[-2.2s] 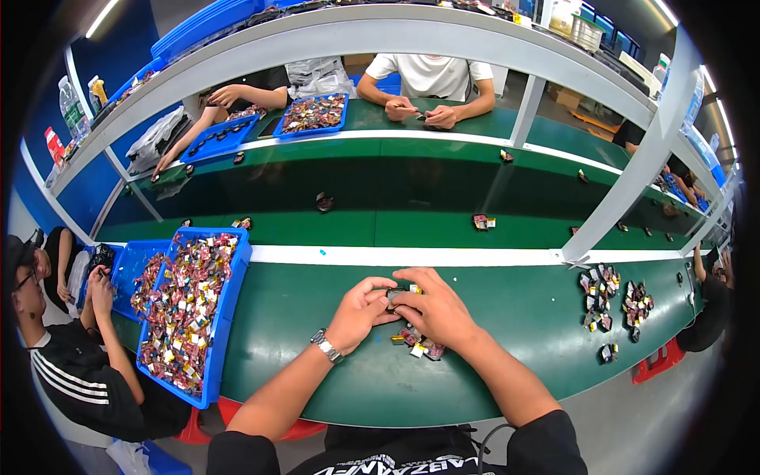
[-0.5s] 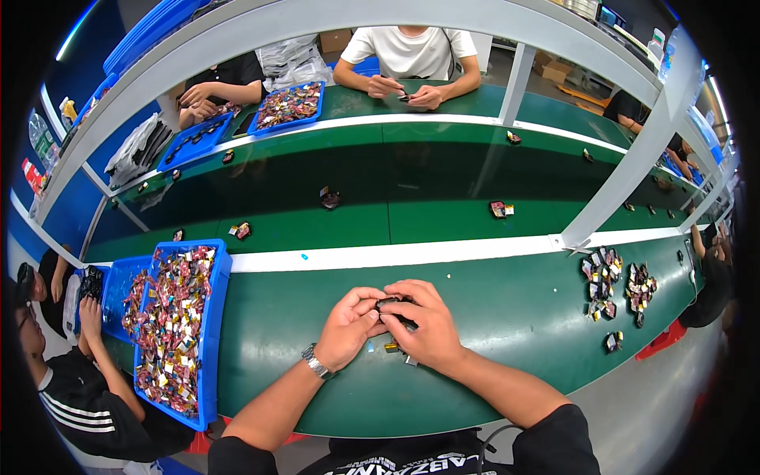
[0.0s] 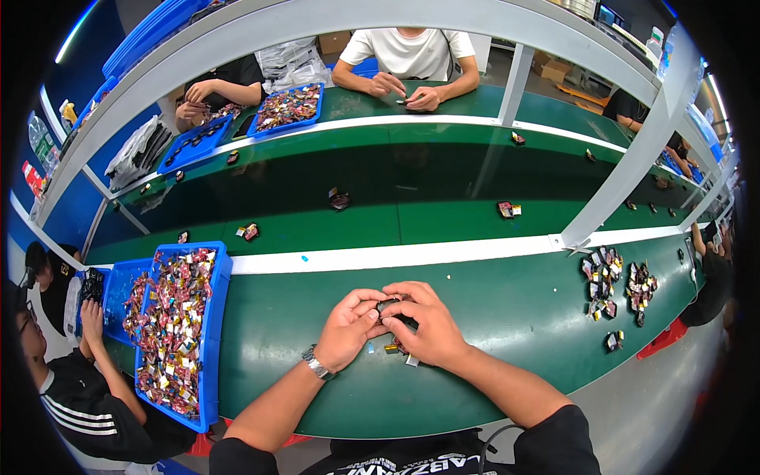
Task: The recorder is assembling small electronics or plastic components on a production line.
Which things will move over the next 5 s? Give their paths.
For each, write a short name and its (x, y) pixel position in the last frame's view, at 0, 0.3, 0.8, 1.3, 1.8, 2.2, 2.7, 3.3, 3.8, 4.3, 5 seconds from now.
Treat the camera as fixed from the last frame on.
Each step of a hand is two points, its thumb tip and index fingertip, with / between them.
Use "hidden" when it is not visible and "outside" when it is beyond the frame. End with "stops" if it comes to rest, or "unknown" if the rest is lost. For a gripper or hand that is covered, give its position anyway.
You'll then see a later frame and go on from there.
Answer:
black plastic housing with circuit board: (393, 310) (393, 308) (398, 308) (402, 306) (406, 305) (406, 302) (387, 305) (379, 304) (374, 299) (441, 206) (456, 212)
black plastic housing with circuit board: (338, 198) (338, 198) (338, 198) (338, 198) (338, 198) (338, 198) (338, 198) (338, 198) (338, 198) (338, 198) (376, 326)
left hand: (376, 312)/(381, 296) (376, 311)/(381, 296) (373, 311)/(379, 296) (370, 314)/(376, 300) (368, 313)/(372, 300) (370, 315)/(374, 301) (371, 307)/(377, 291) (375, 307)/(381, 292) (374, 302)/(376, 281) (379, 302)/(385, 281) (361, 286)/(387, 290)
right hand: (389, 323)/(387, 314) (387, 322)/(386, 312) (386, 321)/(383, 309) (383, 323)/(379, 312) (387, 323)/(380, 312) (385, 324)/(378, 313) (391, 310)/(388, 299) (389, 309)/(387, 301) (387, 310)/(381, 292) (431, 207)/(443, 186) (400, 342)/(365, 281)

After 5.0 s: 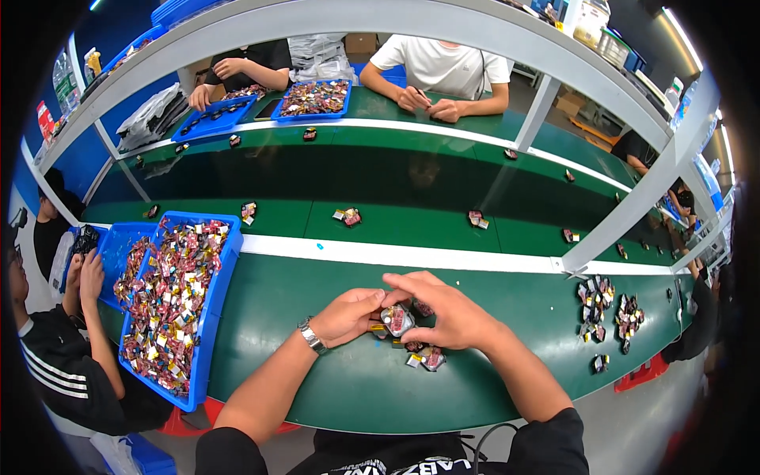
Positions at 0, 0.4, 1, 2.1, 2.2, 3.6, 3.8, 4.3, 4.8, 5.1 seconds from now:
black plastic housing with circuit board: (397, 318) (392, 295) (404, 298) (408, 302) (408, 302) (415, 301) stops
left hand: (374, 281)/(397, 289) (381, 293)/(391, 280) (384, 298)/(392, 288) (384, 306)/(389, 294) (383, 304)/(387, 295) (377, 301)/(386, 285) (377, 301)/(384, 285) unknown
right hand: (409, 339)/(386, 276) (407, 309)/(410, 275) (404, 309)/(402, 299) (397, 315)/(393, 306) stops

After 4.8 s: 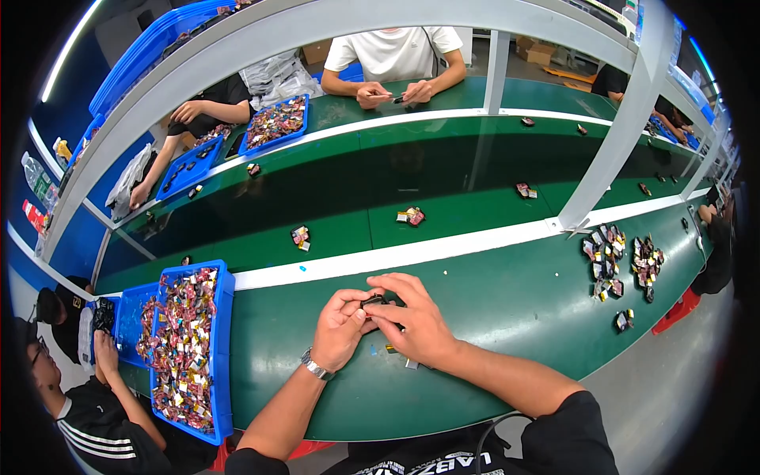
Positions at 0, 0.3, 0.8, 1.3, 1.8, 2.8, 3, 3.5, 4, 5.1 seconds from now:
black plastic housing with circuit board: (379, 306) (385, 308) (385, 309) (377, 305) (364, 305) (383, 270) (487, 185) (504, 187) (541, 190) (541, 190)
black plastic housing with circuit board: (412, 216) (412, 216) (412, 216) (412, 216) (412, 216) (412, 216) (412, 216) (467, 204) (380, 325) (371, 310)
left hand: (362, 310)/(365, 295) (363, 312)/(366, 297) (363, 313)/(366, 297) (360, 309)/(363, 295) (367, 305)/(373, 291) (360, 298)/(361, 273) (366, 300)/(368, 273) (370, 303)/(377, 281) (370, 300)/(393, 294) (376, 310)/(380, 293)
right hand: (378, 319)/(369, 308) (382, 319)/(374, 309) (383, 320)/(372, 310) (379, 320)/(369, 309) (385, 310)/(379, 302) (392, 271)/(390, 255) (476, 191)/(478, 184) (471, 213)/(481, 185) (419, 317)/(393, 266) (397, 319)/(392, 314)

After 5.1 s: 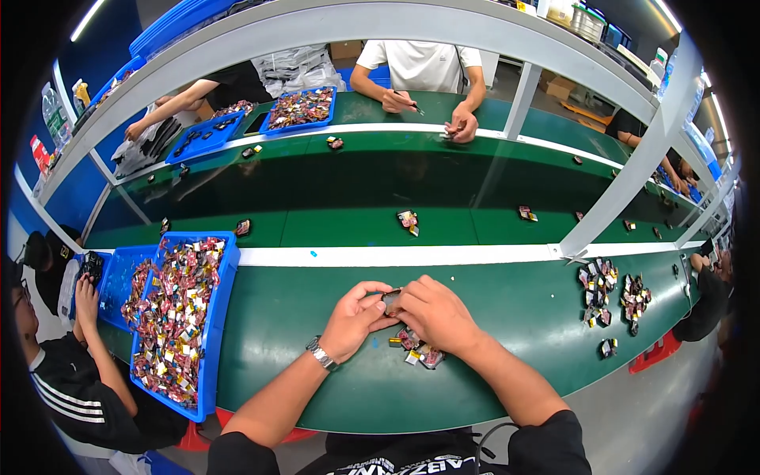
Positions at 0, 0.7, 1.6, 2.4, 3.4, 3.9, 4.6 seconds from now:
black plastic housing with circuit board: (393, 299) (400, 304) (408, 301) (409, 300) (386, 298) (383, 296) (390, 295)
right hand: (402, 316)/(399, 311) (398, 313)/(397, 306) (389, 317)/(385, 306) (390, 315)/(384, 304) (398, 310)/(393, 298) stops

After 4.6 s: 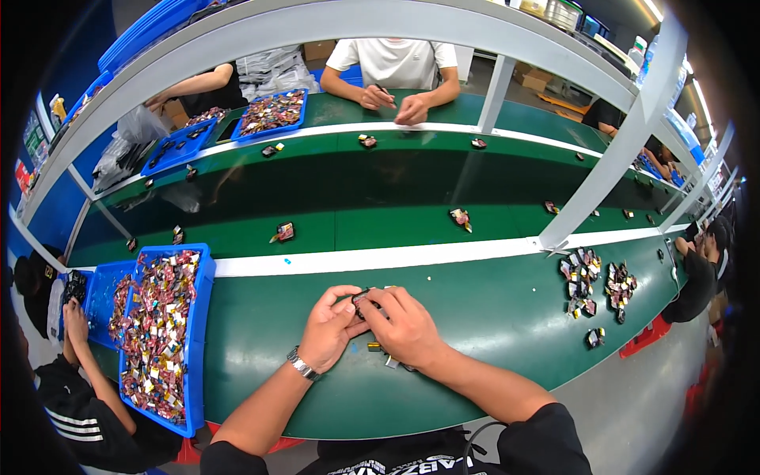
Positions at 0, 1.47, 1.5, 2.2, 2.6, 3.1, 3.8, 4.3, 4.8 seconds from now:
black plastic housing with circuit board: (363, 303) (350, 305) (350, 306) (352, 304) (421, 225) (440, 226) stops
black plastic housing with circuit board: (460, 218) (460, 218) (460, 218) (460, 218) (460, 218) (508, 216) (345, 354) (355, 329) (367, 317)
left hand: (353, 306)/(358, 291) (358, 304)/(363, 288) (357, 305)/(363, 288) (355, 307)/(359, 290) (355, 302)/(357, 276) (356, 304)/(364, 285) (358, 303)/(379, 300) (363, 312)/(370, 295) (369, 324)/(371, 296)
right hand: (373, 317)/(366, 300) (375, 310)/(368, 298) (375, 310)/(368, 299) (369, 317)/(364, 301) (402, 239)/(406, 226) (495, 222)/(514, 204) (385, 336)/(371, 285) (383, 324)/(378, 314) (379, 318)/(377, 311)

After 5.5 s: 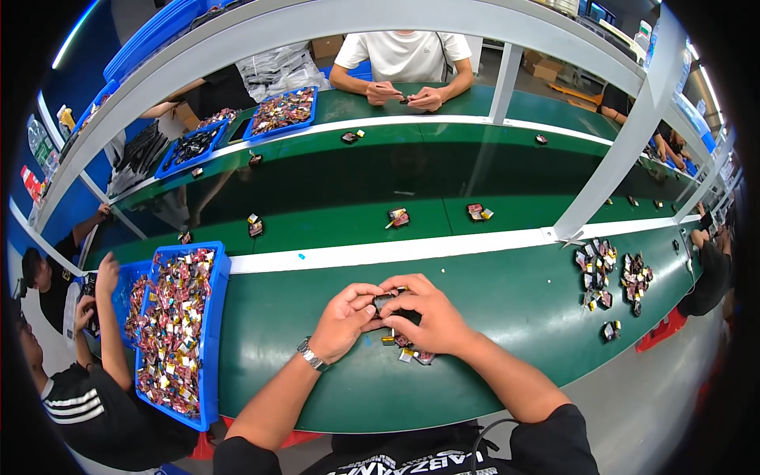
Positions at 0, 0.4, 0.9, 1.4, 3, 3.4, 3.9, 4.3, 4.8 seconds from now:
black plastic housing with circuit board: (388, 305) (388, 303) (389, 302) (388, 301) (382, 299) (382, 300) (382, 299) (385, 304) (402, 247)
left hand: (373, 307)/(381, 290) (372, 309)/(378, 290) (370, 306)/(377, 290) (369, 305)/(372, 290) (371, 303)/(376, 288) (372, 304)/(378, 290) (371, 302)/(374, 289) (373, 303)/(376, 292) (366, 295)/(365, 274)
right hand: (390, 320)/(388, 313) (385, 315)/(383, 306) (384, 314)/(380, 304) (384, 314)/(378, 301) (390, 308)/(383, 297) (391, 311)/(385, 298) (388, 307)/(381, 296) (389, 303)/(388, 289) (407, 241)/(409, 232)

